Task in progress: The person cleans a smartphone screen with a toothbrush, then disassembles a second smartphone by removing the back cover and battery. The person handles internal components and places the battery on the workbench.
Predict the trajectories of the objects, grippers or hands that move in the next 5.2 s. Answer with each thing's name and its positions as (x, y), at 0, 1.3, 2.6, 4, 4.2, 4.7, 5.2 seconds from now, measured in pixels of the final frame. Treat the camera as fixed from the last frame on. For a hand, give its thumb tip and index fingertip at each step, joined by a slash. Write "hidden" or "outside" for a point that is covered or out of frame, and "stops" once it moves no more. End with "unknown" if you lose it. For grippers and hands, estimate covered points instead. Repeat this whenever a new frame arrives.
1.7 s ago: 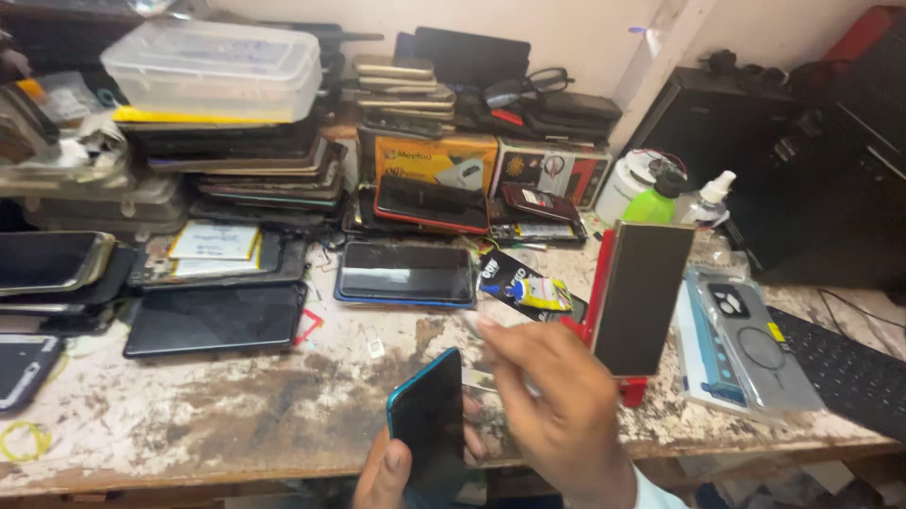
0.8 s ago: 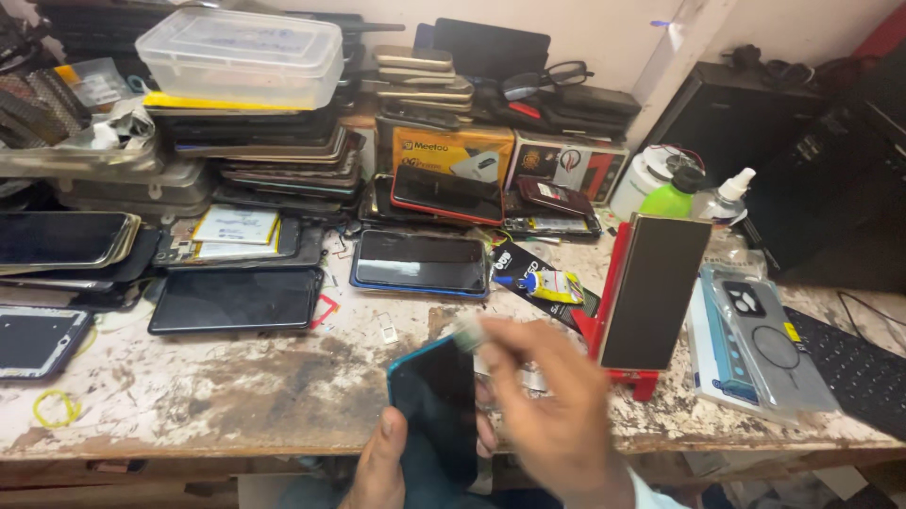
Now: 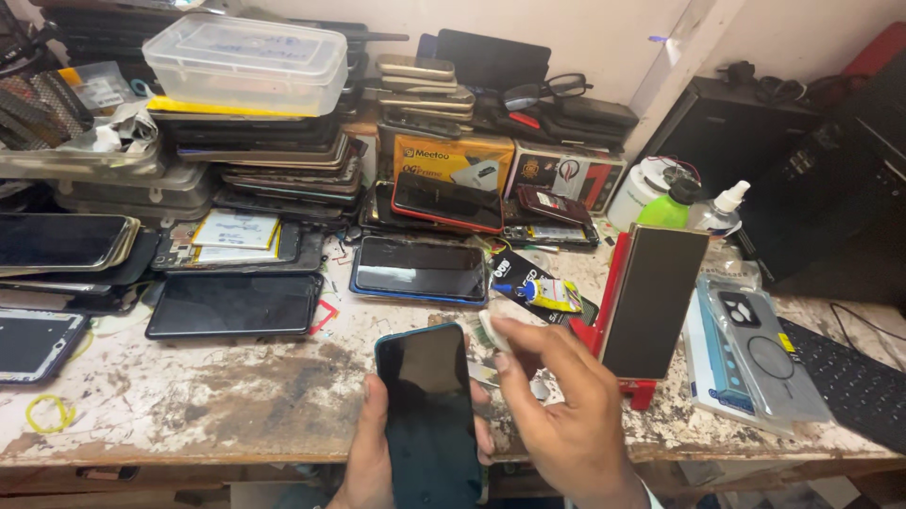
teal-edged smartphone: (429, 417) (422, 404) (425, 403) (421, 402) (418, 400) (416, 400) (409, 400)
white and green toothbrush: (505, 348) (669, 328) (702, 344) (670, 364) (682, 364) (701, 373) (665, 407)
left hand: (361, 375)/(474, 386) (360, 403)/(440, 349) (366, 381)/(441, 340) (358, 389)/(438, 349) (360, 390)/(436, 350) (353, 389)/(438, 348) (349, 391)/(434, 352)
right hand: (508, 366)/(506, 329) (659, 332)/(669, 291) (661, 321)/(679, 287) (657, 364)/(656, 315) (668, 360)/(671, 315) (645, 374)/(704, 321) (653, 401)/(641, 357)

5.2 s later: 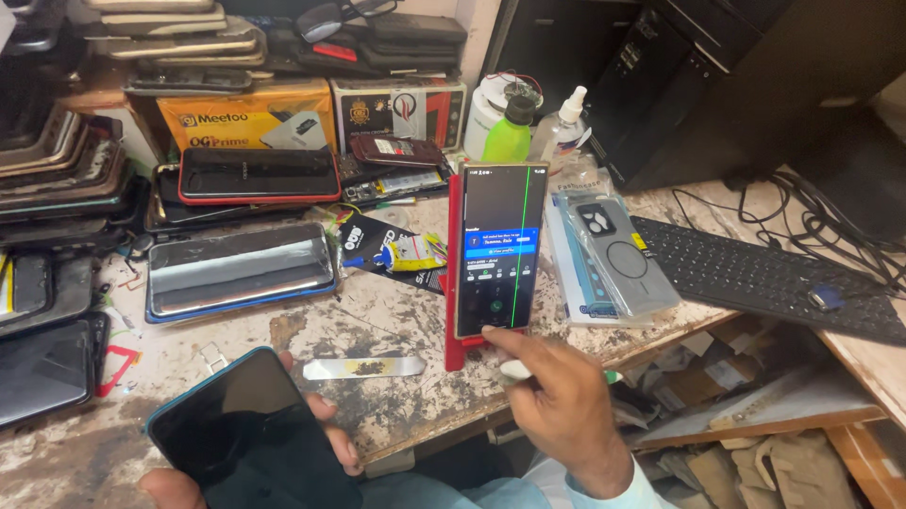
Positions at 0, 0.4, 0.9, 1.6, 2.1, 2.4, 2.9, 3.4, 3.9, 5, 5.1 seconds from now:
white and green toothbrush: (521, 370) (531, 380) (533, 381) (538, 381) (544, 377) (545, 378) (546, 358) (538, 355) (544, 366) (519, 355) (528, 349)
left hand: (152, 470)/(281, 369) (145, 476)/(271, 365) (145, 473)/(271, 368) (198, 441)/(287, 368) (238, 415)/(282, 361) (225, 420)/(267, 359) (208, 423)/(259, 356) (205, 425)/(264, 355) (195, 428)/(262, 354) (180, 431)/(269, 351) (178, 433)/(271, 351)
right hand: (512, 365)/(491, 326) (514, 373)/(500, 332) (516, 365)/(501, 321) (528, 373)/(506, 320) (533, 363)/(513, 322) (528, 363)/(510, 320) (529, 340)/(520, 296) (532, 353)/(515, 288) (545, 371)/(514, 308) (511, 347)/(497, 285) (523, 345)/(509, 279)

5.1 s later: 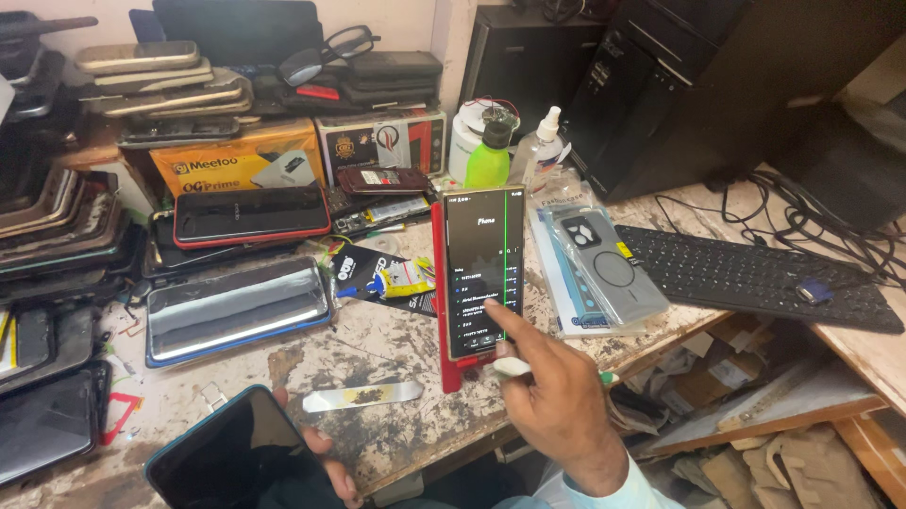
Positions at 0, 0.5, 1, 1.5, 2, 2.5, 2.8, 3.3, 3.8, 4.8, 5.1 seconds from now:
teal-edged smartphone: (243, 462) (244, 465) (253, 462) (257, 492) (246, 485) (243, 486) (255, 481) (260, 499) (264, 508) (240, 482) (229, 464)
white and green toothbrush: (517, 368) (515, 369) (528, 364) (525, 371) (516, 376) (540, 367) (532, 390) (745, 320) (657, 291) (679, 403) (536, 419)
left hand: (179, 472)/(268, 385) (173, 476)/(272, 387) (160, 493)/(278, 389) outside/(275, 401) outside/(265, 399) outside/(268, 402) outside/(275, 400) outside/(272, 406) outside/(275, 413) outside/(245, 393) (188, 474)/(275, 385)
right hand: (513, 363)/(493, 299) (504, 360)/(492, 300) (527, 365)/(507, 299) (508, 358)/(502, 310) (515, 377)/(492, 307) (525, 362)/(524, 297) (515, 379)/(507, 325) (667, 355)/(691, 313) (652, 319)/(690, 280) (530, 352)/(551, 304) (494, 393)/(503, 348)

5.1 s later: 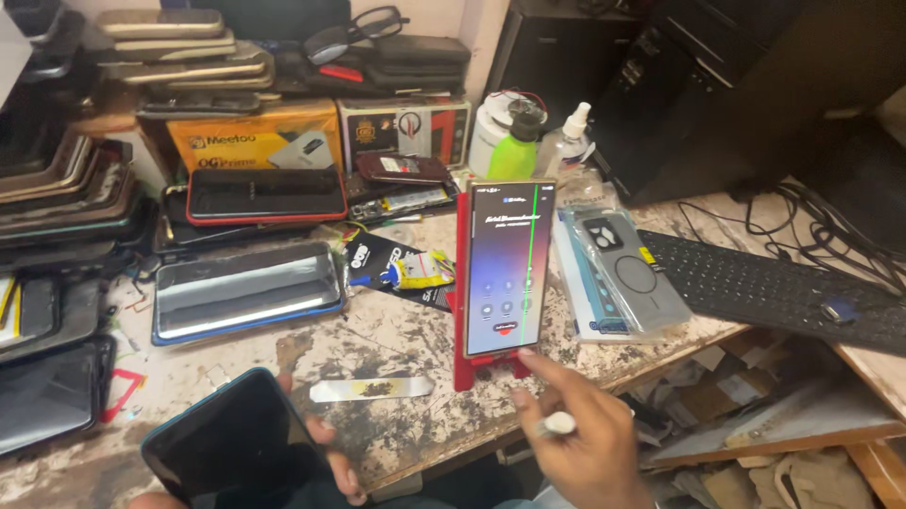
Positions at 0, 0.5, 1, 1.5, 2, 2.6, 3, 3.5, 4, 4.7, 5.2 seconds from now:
teal-edged smartphone: (243, 454) (247, 454) (251, 461) (242, 462) (258, 479) (263, 499) (285, 502) (323, 474) (304, 476) (334, 464) (327, 459)
white and green toothbrush: (561, 423) (535, 416) (526, 409) (540, 412) (542, 412) (543, 420) (442, 410) (303, 421) (268, 443) (333, 384) (345, 367)
left hand: (203, 462)/(290, 376) (147, 484)/(275, 381) (132, 488)/(269, 381) (126, 487)/(270, 376) (130, 495)/(274, 382) (123, 496)/(287, 397) outside/(326, 421) (271, 494)/(329, 420) (251, 500)/(334, 423) (283, 479)/(344, 425) (274, 482)/(333, 420)
right hand: (516, 394)/(528, 348) (495, 401)/(507, 343) (485, 394)/(496, 332) (505, 396)/(511, 346) (506, 395)/(513, 344) (495, 412)/(510, 377) (460, 430)/(431, 389) (318, 455)/(274, 424) (332, 433)/(290, 410) (331, 414)/(330, 378) (330, 409)/(322, 376)

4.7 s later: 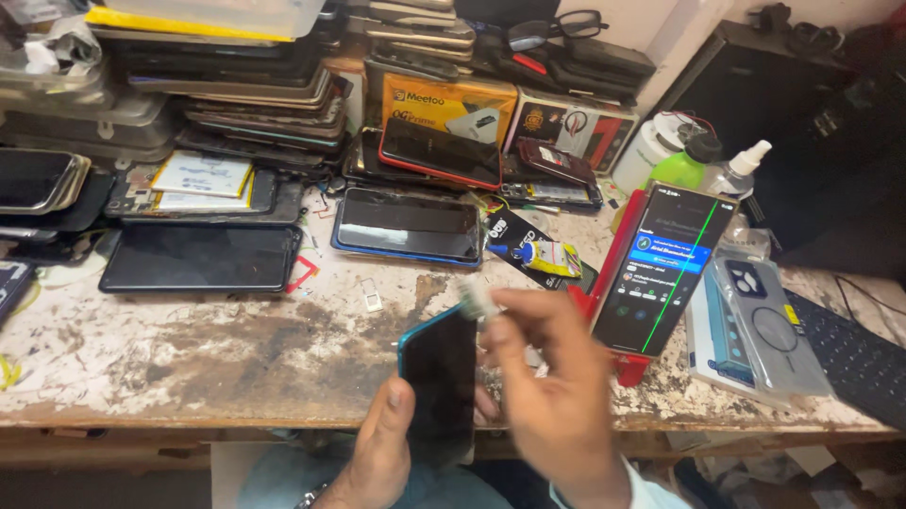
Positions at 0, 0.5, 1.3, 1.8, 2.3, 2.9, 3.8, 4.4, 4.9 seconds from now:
teal-edged smartphone: (437, 392) (432, 386) (422, 400) (418, 384) (426, 386) (413, 386) (382, 333) (378, 335) (377, 343)
white and green toothbrush: (487, 311) (498, 302) (453, 311) (433, 317) (481, 301) (545, 372) (444, 364) (504, 305) (495, 324)
left hand: (400, 386)/(448, 364) (390, 387)/(439, 357) (371, 370)/(455, 356) (371, 363)/(437, 341) (380, 370)/(441, 353) (348, 329)/(463, 334) (303, 283)/(376, 271) (304, 296)/(370, 287) (296, 294)/(366, 284)
right hand: (481, 335)/(484, 306) (477, 333)/(474, 304) (463, 343)/(453, 298) (451, 338)/(448, 292) (465, 325)/(459, 284) (545, 355)/(549, 317) (474, 375)/(480, 359) (472, 339)/(479, 330) (478, 353)/(481, 335)

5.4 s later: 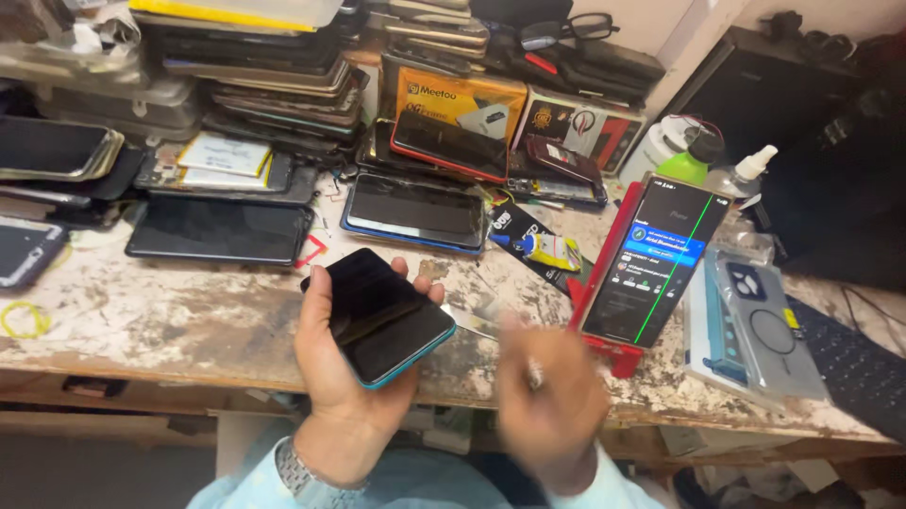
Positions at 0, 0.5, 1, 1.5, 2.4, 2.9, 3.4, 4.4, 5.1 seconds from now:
teal-edged smartphone: (379, 317) (380, 322) (385, 322) (385, 315) (388, 342) (431, 332) (430, 369) (333, 339) (263, 289)
white and green toothbrush: (507, 325) (532, 315) (495, 335) (445, 371) (513, 368) (417, 339) (450, 294) hidden (439, 321)
left hand: (309, 271)/(374, 261) (314, 271)/(383, 266) (316, 268)/(399, 266) (315, 262)/(398, 262) (302, 321)/(441, 295) (395, 366)/(446, 329) (396, 370)/(468, 328) (236, 303)/(370, 292) (204, 241)/(271, 248)
right hand: (496, 349)/(498, 329) (511, 341)/(517, 316) (499, 335)/(500, 322) (483, 350)/(494, 343) (515, 389)/(520, 353) (426, 382)/(407, 346) (461, 322)/(451, 268) (443, 328)/(413, 291) (450, 367)/(431, 336)

